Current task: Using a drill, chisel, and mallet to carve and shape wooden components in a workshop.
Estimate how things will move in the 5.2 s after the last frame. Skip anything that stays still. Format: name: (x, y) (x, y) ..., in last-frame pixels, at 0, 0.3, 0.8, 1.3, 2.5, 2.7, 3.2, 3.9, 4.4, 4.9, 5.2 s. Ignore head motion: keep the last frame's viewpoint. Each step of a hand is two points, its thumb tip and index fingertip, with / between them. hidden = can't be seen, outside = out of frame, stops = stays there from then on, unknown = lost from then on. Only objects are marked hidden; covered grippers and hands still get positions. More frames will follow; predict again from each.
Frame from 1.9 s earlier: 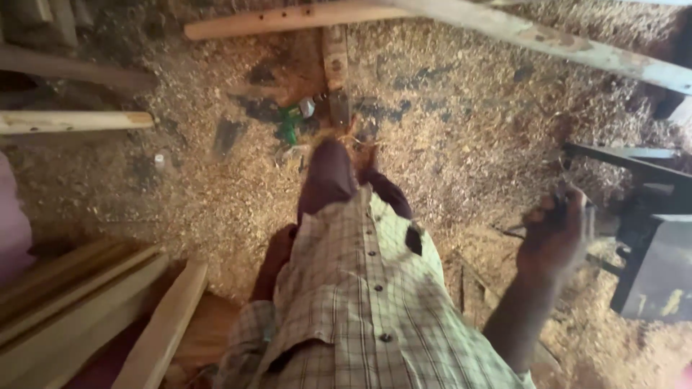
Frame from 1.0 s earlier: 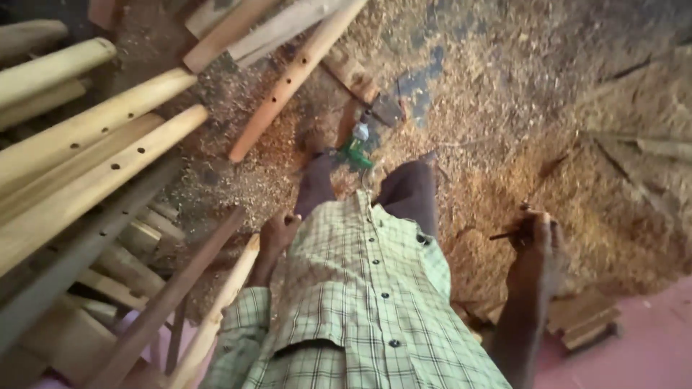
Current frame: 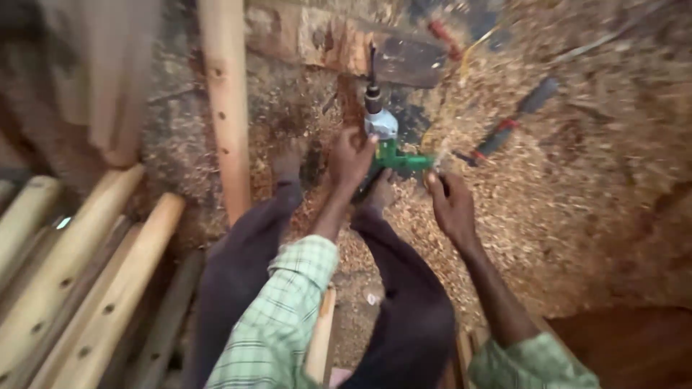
green electric drill: (384, 140) (389, 153) (380, 154) (375, 150) (379, 139) (379, 138) (379, 142) (390, 145) (389, 151) (386, 149) (388, 142)
thin flat-tipped drill bit: (372, 63) (380, 69) (388, 80) (391, 61) (394, 54) (396, 56) (396, 58) (410, 59) (418, 67) (413, 81) (405, 64)
left hand: (376, 138)/(359, 133) (389, 120)/(377, 116) (382, 141)/(370, 128) (383, 142)/(373, 141) (388, 137)/(376, 133) (386, 140)/(381, 137) (386, 136)/(381, 137) (392, 154)/(381, 147) (393, 151)/(384, 146) (388, 180)/(390, 166) (395, 154)/(381, 146)
right hand: (432, 178)/(432, 180) (368, 166)/(392, 135) (360, 180)/(373, 153) (382, 159)/(380, 156) (375, 147)/(377, 142) (376, 149)/(379, 144) (381, 145)/(380, 144) (380, 162)/(378, 157) (380, 170)/(391, 173) (357, 201)/(388, 172) (363, 193)/(386, 167)

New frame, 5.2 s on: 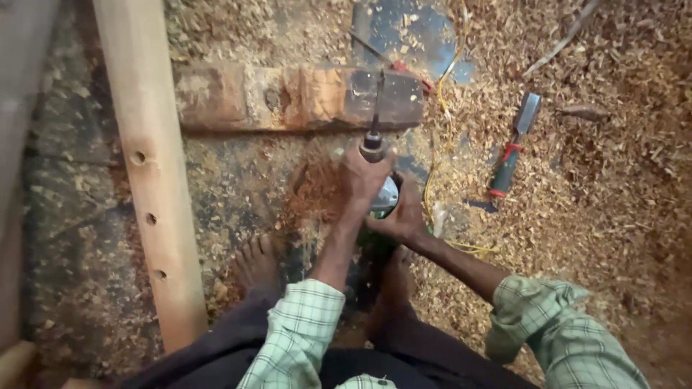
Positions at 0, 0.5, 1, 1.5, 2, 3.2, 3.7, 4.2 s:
green electric drill: (383, 200) (383, 199) (387, 202) (383, 204) (381, 202) (389, 194) (390, 184) (388, 191)
metal chuck key: hidden hidden (390, 144) (392, 145) (404, 153) (393, 149) (397, 149) (399, 154)
thin flat-tipped drill bit: (377, 102) (381, 98) (385, 104) (393, 100) (403, 105) (390, 114) (389, 110) (382, 105)
left hand: (392, 151)/(372, 149) (392, 159)/(390, 161) (397, 154)/(388, 155) (404, 155)/(389, 152) (388, 155)/(398, 149) (365, 132)/(386, 160) (364, 125)/(393, 150) (383, 125)/(388, 145)
right hand: (363, 216)/(385, 171) (392, 196)/(406, 170) (399, 155)/(401, 155) (388, 169)/(397, 160) (401, 184)/(411, 167) (398, 150)/(389, 142) (395, 147)/(395, 146) (425, 131)/(399, 154)

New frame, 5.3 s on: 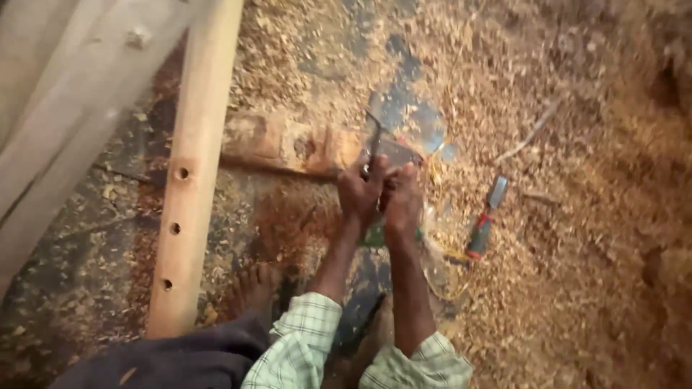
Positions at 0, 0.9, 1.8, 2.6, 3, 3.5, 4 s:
metal chuck key: hidden hidden hidden (398, 188) (402, 182) (402, 179) (409, 178)
thick dark drill bit: hidden (392, 150) (375, 148) (376, 145) (384, 148) (386, 148) (389, 146)
left hand: (385, 159)/(379, 163) (398, 190)/(385, 187) (395, 203)/(392, 192) (356, 159)/(384, 179) (362, 157)/(392, 184) (375, 165)/(394, 183) (401, 168)/(393, 174)
right hand: (411, 168)/(387, 182) (387, 155)/(388, 156) (362, 242)/(382, 208) (427, 183)/(404, 200) (432, 174)/(407, 191) (428, 175)/(403, 183) (429, 166)/(407, 175)

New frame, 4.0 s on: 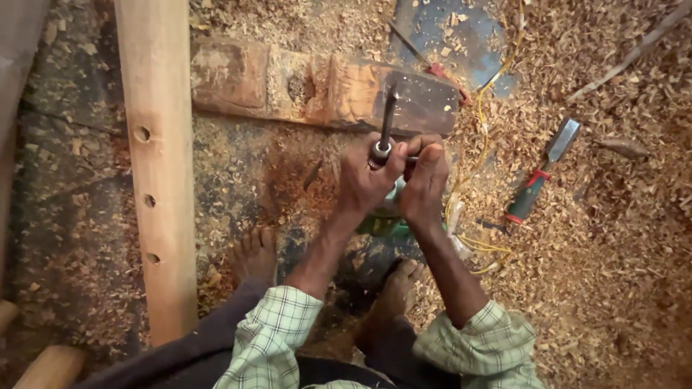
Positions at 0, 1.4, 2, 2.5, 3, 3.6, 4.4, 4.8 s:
green electric drill: (387, 205) (354, 241) (365, 244) (402, 254) stops
metal chuck key: (412, 159) (429, 163) (511, 118) (520, 118) outside hidden hidden hidden
thick dark drill bit: (388, 113) (372, 107) (350, 116) hidden hidden hidden (305, 112) (305, 112)
red-handled metal file: (428, 65) (428, 65) (428, 65) (428, 65) (428, 65) (428, 65) (428, 65) (421, 92)
left hand: (402, 146)/(392, 151) (395, 160)/(370, 137) (371, 151)/(324, 110) (499, 5)/outside (430, 8)/outside outside outside outside/(258, 32)
right hand: (438, 147)/(412, 151) (453, 122)/(440, 138) (543, 107)/(542, 96) (547, 109)/(543, 99) outside unknown

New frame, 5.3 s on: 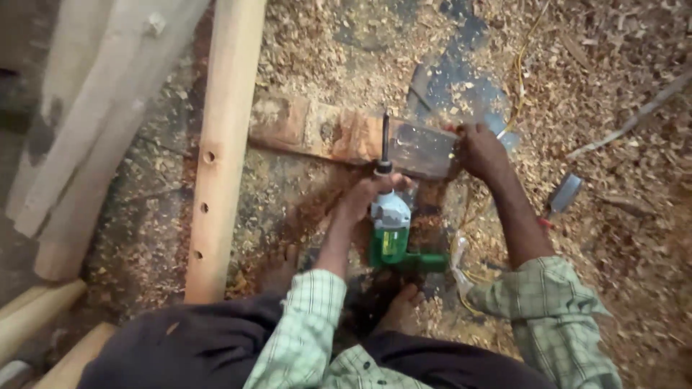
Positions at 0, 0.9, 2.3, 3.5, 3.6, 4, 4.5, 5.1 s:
green electric drill: (390, 224) (378, 226) (391, 163) (397, 184) (394, 177) (401, 168) (394, 157) (395, 174)
thick dark drill bit: (385, 136) (380, 137) (392, 137) (396, 153) (394, 150) (403, 145) (395, 136) (396, 150)
red-handled metal file: (441, 121) (414, 224) hidden (390, 56) (394, 61) (396, 56) (391, 47) (383, 42)
left hand: (398, 181)/(407, 180) (398, 175)/(382, 176) (402, 154)/(393, 162) (403, 166)/(390, 176) (402, 165)/(393, 172) (404, 158)/(392, 165) (401, 151)/(392, 156) (404, 163)/(395, 168)
right hand: (460, 143)/(456, 132) (392, 233)/(408, 241) (417, 119)/(414, 106) (401, 104)/(403, 93) (401, 105)/(402, 91) (405, 102)/(408, 90) (404, 99)/(403, 81) (402, 98)/(401, 83)

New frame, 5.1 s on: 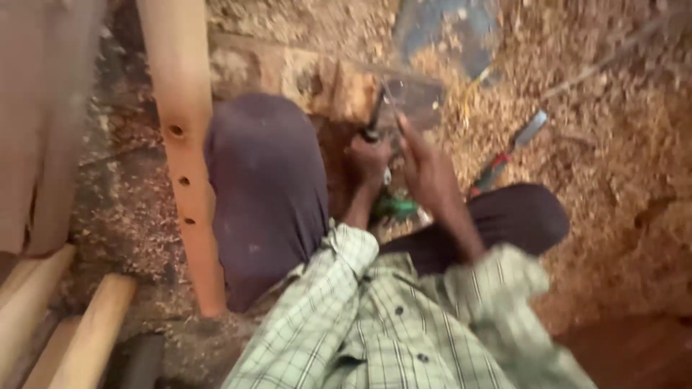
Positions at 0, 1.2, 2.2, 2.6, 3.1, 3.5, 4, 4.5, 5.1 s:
green electric drill: (386, 186) (375, 143) (373, 146) (374, 142) stops
red-handled metal file: (393, 105) (396, 99) (388, 84) (393, 89) (387, 74) (394, 87) (389, 66) (393, 85) (394, 103)
right hand: (403, 135)/(402, 110) (400, 128)/(401, 106) (403, 120)/(402, 97) (403, 119)/(404, 94) (397, 105)/(397, 79) (404, 124)/(404, 97) (398, 97)/(397, 69) (403, 123)/(402, 93) (401, 134)/(402, 110)

